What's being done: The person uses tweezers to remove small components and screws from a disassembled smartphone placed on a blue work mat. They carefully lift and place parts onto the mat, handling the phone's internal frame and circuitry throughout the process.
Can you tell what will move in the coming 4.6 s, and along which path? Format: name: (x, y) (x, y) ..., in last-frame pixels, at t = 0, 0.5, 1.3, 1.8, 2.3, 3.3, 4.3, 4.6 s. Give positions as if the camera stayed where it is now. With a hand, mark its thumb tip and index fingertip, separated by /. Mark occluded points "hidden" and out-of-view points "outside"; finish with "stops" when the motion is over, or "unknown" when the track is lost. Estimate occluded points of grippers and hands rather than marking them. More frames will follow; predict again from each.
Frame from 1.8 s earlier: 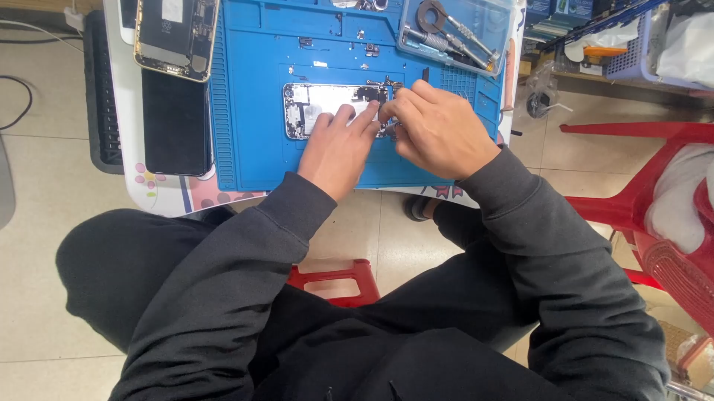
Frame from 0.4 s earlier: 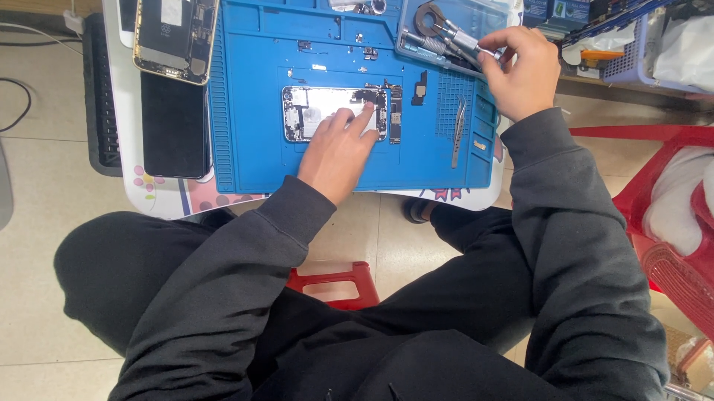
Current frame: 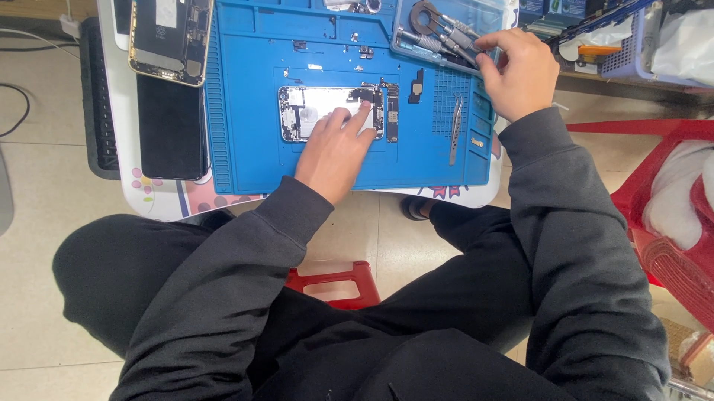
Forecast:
curved metal tweezers: (455, 131) (455, 135) (482, 100) (414, 135) (406, 137) (406, 136) (405, 132) (414, 127)
right hand: (482, 56)/(478, 46) (468, 126)/(456, 119) (456, 93)/(453, 90) (398, 137)/(393, 133) (395, 137)/(391, 135) (395, 135)/(391, 134) stops

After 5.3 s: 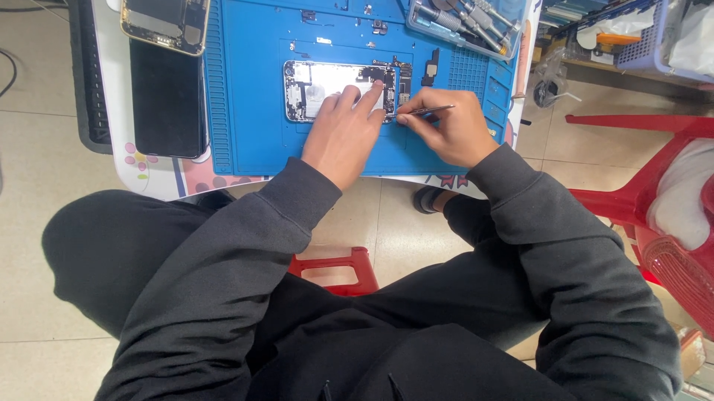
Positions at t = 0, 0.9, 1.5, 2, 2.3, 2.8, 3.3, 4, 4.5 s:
curved metal tweezers: (424, 111) (424, 113) (423, 115) (424, 114) (424, 114) (423, 117) (425, 116) (416, 124) (416, 122)

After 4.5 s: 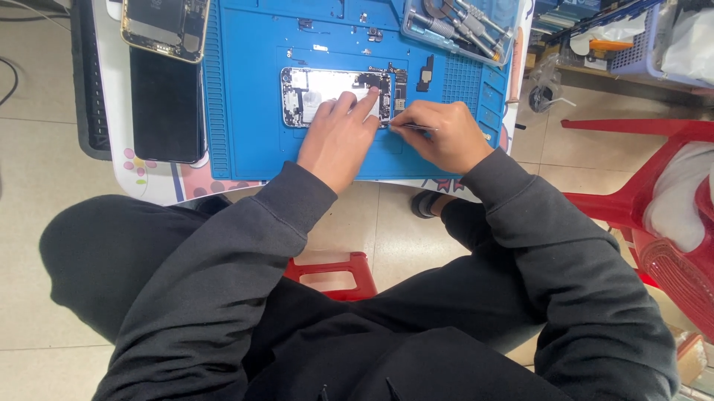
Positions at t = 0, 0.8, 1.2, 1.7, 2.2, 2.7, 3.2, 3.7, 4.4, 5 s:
curved metal tweezers: (411, 127) (427, 113) (435, 108) (438, 104) (461, 79) (487, 104) (463, 141) (469, 140) (462, 127) (384, 128)
left hand: (358, 137)/(371, 124) (366, 134)/(371, 115) (379, 124)/(378, 125) (380, 127)/(376, 127) (377, 118)/(375, 121) (375, 109)/(381, 111) (377, 121)/(387, 121) (389, 128)/(396, 126) (380, 124)/(389, 124) (292, 73)/(295, 51)
right hand: (400, 126)/(396, 123) (400, 117)/(397, 119) (406, 116)/(403, 117) (406, 116)/(404, 116) (432, 80)/(431, 78) (444, 104)/(448, 87) (419, 130)/(416, 132) (426, 133)/(423, 136) (423, 127)/(417, 128) (352, 124)/(346, 123)

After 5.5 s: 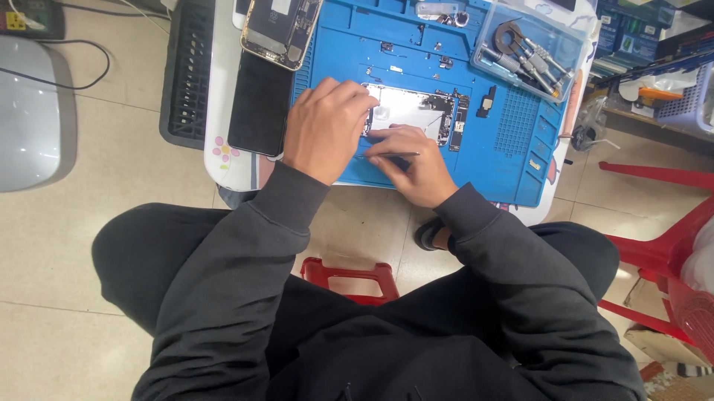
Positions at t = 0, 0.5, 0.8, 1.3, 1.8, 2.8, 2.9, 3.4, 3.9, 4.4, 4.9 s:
curved metal tweezers: (389, 155) (390, 155) (390, 155) (397, 153) (391, 152) (389, 151) (389, 151) (391, 148) (522, 116) (487, 124) (477, 122)
left hand: (363, 111)/(372, 106) (364, 114)/(372, 109) (367, 116)/(373, 111) (371, 117)/(377, 112) (364, 115)/(379, 111) (376, 117)/(376, 109) (376, 117)/(376, 109) (378, 116)/(374, 106) (396, 123)/(397, 123) (424, 117)/(432, 110) (438, 111)/(442, 87)
right hand: (372, 153)/(365, 155) (373, 157)/(366, 158) (372, 158)/(366, 157) (378, 157)/(371, 156) (371, 158)/(365, 157) (369, 155)/(362, 154) (369, 157)/(362, 154) (371, 155)/(364, 153) (504, 100)/(483, 105) (453, 137)/(472, 124) (454, 146)/(470, 124)

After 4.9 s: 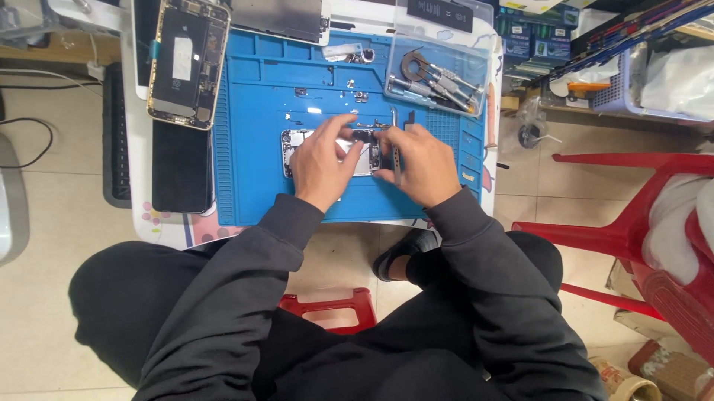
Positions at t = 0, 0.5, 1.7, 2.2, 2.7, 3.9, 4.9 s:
curved metal tweezers: (396, 150) (394, 147) (404, 144) (410, 151) (396, 174) (356, 187) (372, 145)
black flex cable assembly: (365, 136) (366, 137) (365, 134) (360, 124) (304, 156) (299, 164) (330, 117)
left hand: (357, 146)/(355, 123) (351, 142)/(356, 132) (350, 139)/(353, 126) (343, 141)/(325, 111) (316, 167)/(321, 159) (335, 188)/(335, 166) (353, 149)/(347, 123)
right hand: (381, 175)/(388, 154) (378, 175)/(387, 158) (378, 145)/(393, 152) (375, 149)/(395, 154) (348, 228)/(381, 144) (359, 186)/(347, 182) (367, 140)/(361, 143)

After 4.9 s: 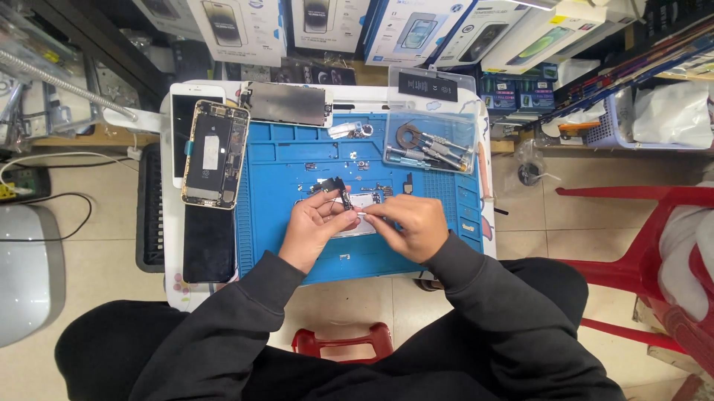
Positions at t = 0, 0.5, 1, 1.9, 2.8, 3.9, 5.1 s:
curved metal tweezers: (374, 216) (376, 234) (373, 228) (375, 223) (378, 228) (381, 228) (385, 227)
black flex cable assembly: (337, 185) (335, 197) (324, 190) (313, 191) (314, 196) (338, 215) (336, 208)
left hand: (358, 216)/(352, 191) (362, 222)/(358, 228) (356, 216)/(358, 217) (344, 213)/(355, 211) (346, 217)/(357, 215) (366, 233)/(368, 227) (357, 221)/(356, 217)
right hand: (369, 212)/(364, 215) (372, 230)/(363, 232) (368, 225)/(356, 215) (362, 221)/(359, 210) (365, 224)/(360, 214) (375, 222)/(367, 218) (375, 221)/(366, 220)

